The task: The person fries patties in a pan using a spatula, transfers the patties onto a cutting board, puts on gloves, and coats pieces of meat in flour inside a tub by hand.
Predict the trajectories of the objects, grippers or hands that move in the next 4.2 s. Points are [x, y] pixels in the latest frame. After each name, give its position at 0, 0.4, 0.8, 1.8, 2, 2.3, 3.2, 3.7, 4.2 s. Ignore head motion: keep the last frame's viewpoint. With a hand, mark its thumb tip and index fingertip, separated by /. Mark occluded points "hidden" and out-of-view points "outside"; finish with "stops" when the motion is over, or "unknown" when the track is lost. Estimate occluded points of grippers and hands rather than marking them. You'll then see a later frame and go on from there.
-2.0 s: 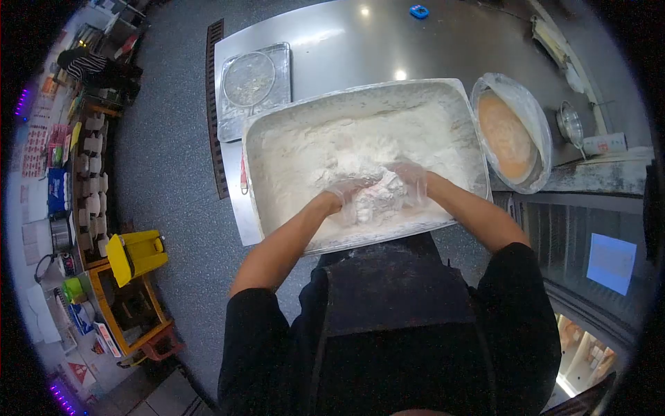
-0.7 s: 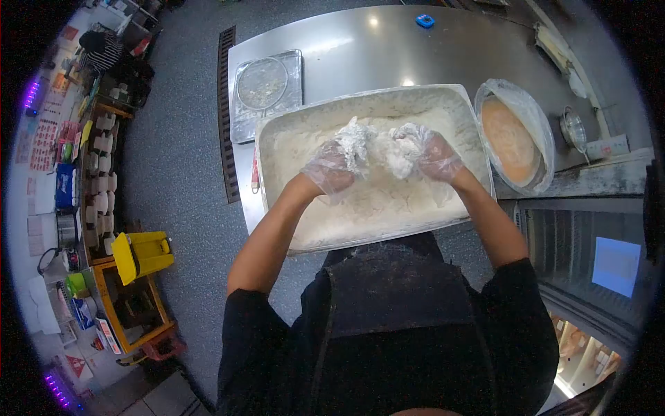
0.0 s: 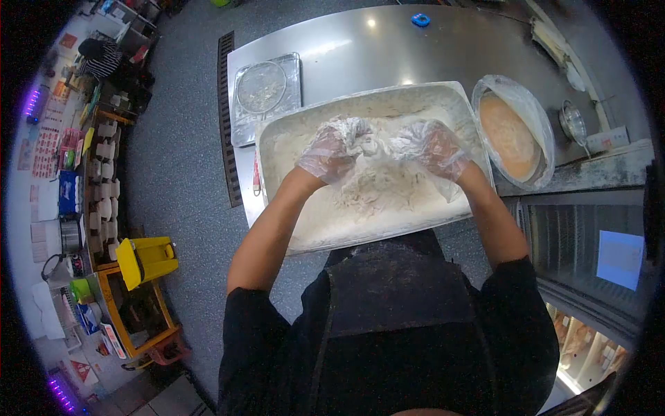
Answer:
bunch of floured meat pieces: [382, 140] [365, 136] [358, 139] [369, 145] [363, 147] [369, 149] [361, 154] [374, 165] [373, 191]
left hand: [355, 150]/[366, 133] [364, 149]/[370, 137] [357, 147]/[353, 143] [365, 153]/[365, 146] [364, 150]/[365, 145] [360, 155]/[364, 151] [355, 156]/[352, 149] [355, 171]/[360, 162] [357, 136]/[349, 123]
right hand: [404, 149]/[401, 137] [390, 152]/[385, 134] [383, 156]/[377, 136] [379, 147]/[377, 146] [381, 144]/[374, 140] [384, 145]/[382, 131] [367, 163]/[373, 151] [379, 178]/[376, 151] [380, 131]/[380, 122]

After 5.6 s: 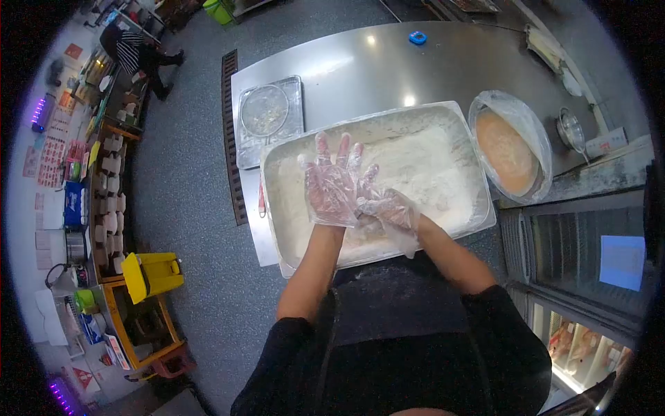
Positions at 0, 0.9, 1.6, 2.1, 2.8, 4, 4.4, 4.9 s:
wire skimmer with red handle: [264, 113] [264, 113] [261, 115] [242, 111] [398, 170] [425, 184] [427, 188] [433, 182]
bunch of floured meat pieces: [375, 211] [375, 211] [375, 211] [398, 199] [395, 135] [408, 171] [403, 174] [413, 167]
left hand: [305, 166]/[328, 137] [273, 174]/[266, 163] [250, 180]/[253, 177] [251, 182]/[247, 190] [385, 272]/[374, 259] [430, 289]/[421, 278] [433, 287]/[422, 274] [438, 286]/[421, 269]
right hand: [371, 196]/[354, 202] [387, 203]/[376, 178] [390, 224]/[376, 187] [398, 197]/[400, 188] [420, 150]/[400, 113] [445, 144]/[438, 138] [445, 162]/[441, 158] [462, 158]/[450, 134]

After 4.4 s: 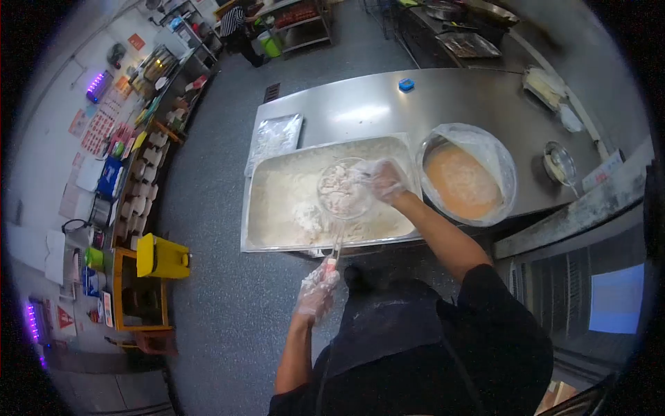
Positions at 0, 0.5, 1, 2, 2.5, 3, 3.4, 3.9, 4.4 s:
wire skimmer with red handle: [346, 191] [347, 186] [349, 187] [323, 186] [354, 174] [373, 168] [337, 180] [267, 151] [251, 124]
small steel bowl: [559, 165] [559, 165] [559, 165] [559, 165] [559, 165] [556, 163] [550, 147] [397, 103] [306, 138]
metal spoon: [572, 186] [572, 186] [572, 186] [572, 186] [572, 186] [567, 183] [561, 161] [430, 105] [333, 131]
bunch of floured meat pieces: [343, 186] [347, 181] [365, 184] [329, 186] [337, 176] [352, 176] [335, 180] [277, 148] [279, 128]
left hand: [336, 271]/[335, 261] [337, 267]/[332, 255] [323, 269]/[322, 256] [285, 252]/[286, 247] [346, 262]/[329, 248] [382, 243]/[371, 240] [365, 266]/[347, 254] [273, 239]/[268, 229] [246, 204]/[237, 189]
right hand: [367, 174]/[367, 171] [361, 163]/[358, 147] [356, 190]/[351, 176] [339, 157]/[341, 144] [556, 178]/[555, 178] [562, 179]/[558, 183] [565, 160]/[562, 158] [430, 110]/[428, 105] [333, 136]/[333, 135]

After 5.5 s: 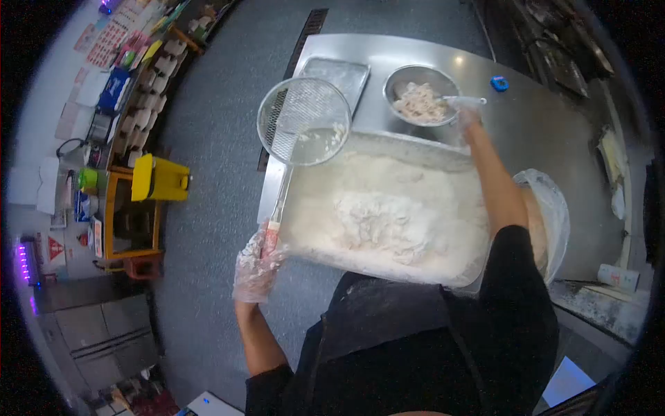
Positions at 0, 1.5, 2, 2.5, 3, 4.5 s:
wire skimmer with red handle: [303, 125] [344, 214] [351, 210] [356, 210] [382, 214] [403, 227]
small steel bowl: [422, 96] [426, 111] stops
bunch of floured meat pieces: [382, 224] [368, 209] [366, 201] [357, 193] [382, 201] [407, 214]
left hand: [286, 246]/[270, 222] [288, 251]/[289, 242] [295, 258]/[305, 249] [333, 274]/[333, 262] [365, 280]/[352, 268] [396, 290]/[390, 283]
right hand: [449, 102]/[447, 100] [380, 215]/[375, 209] [414, 224]/[430, 221] [421, 199]/[416, 188] [430, 200]/[417, 198] [464, 199]/[430, 192]

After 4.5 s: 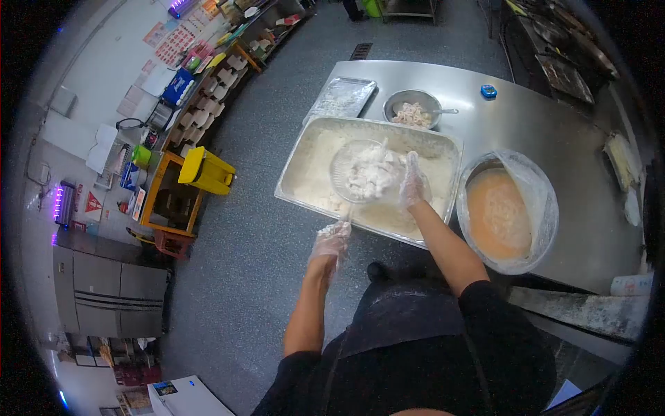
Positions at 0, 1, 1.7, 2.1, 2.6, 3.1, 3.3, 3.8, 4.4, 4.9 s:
wire skimmer with red handle: [362, 174] [361, 175] [349, 171] [356, 172] [365, 176] [359, 178] [342, 171] [341, 169] [349, 166] [360, 167]
bunch of floured meat pieces: [372, 172] [361, 171] [353, 169] [371, 174] [360, 171] [368, 174] [356, 176] [355, 174] [365, 168] [380, 158]
left hand: [352, 226]/[352, 225] [340, 222]/[342, 226] [339, 224]/[341, 228] [340, 227]/[339, 224] [339, 229]/[340, 224] [324, 224]/[329, 214] [310, 215]/[315, 205] [304, 214]/[315, 203] [317, 211]/[326, 206] [329, 218]/[334, 208]
right hand: [413, 155]/[389, 153] [408, 156]/[399, 155] [409, 155]/[399, 159] [408, 156]/[397, 150] [406, 155]/[395, 155] [354, 180]/[359, 172] [344, 182]/[348, 178] [337, 183]/[338, 163] [352, 182]/[358, 170] [369, 158]/[368, 155]

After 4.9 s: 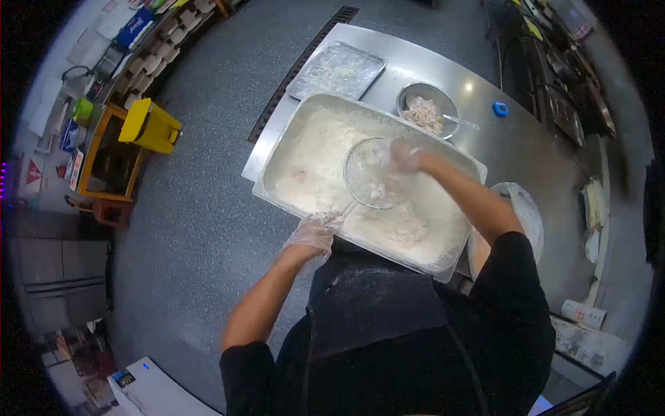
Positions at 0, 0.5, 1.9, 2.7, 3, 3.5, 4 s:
wire skimmer with red handle: [377, 175] [373, 169] [366, 163] [302, 135] [301, 135] [323, 149] [334, 149]
bunch of floured meat pieces: [395, 164] [433, 104] [426, 107] stops
left hand: [332, 234]/[337, 220] [337, 235]/[342, 221] [330, 227]/[332, 216] [257, 191]/[257, 177] [254, 186]/[255, 176] [271, 185]/[274, 173] [273, 192]/[283, 180]
right hand: [388, 165]/[383, 158] [435, 99]/[433, 91] [398, 147]/[393, 144] [304, 183]/[304, 180] [356, 154]/[357, 145] [383, 199]/[386, 188] [401, 182]/[419, 177]

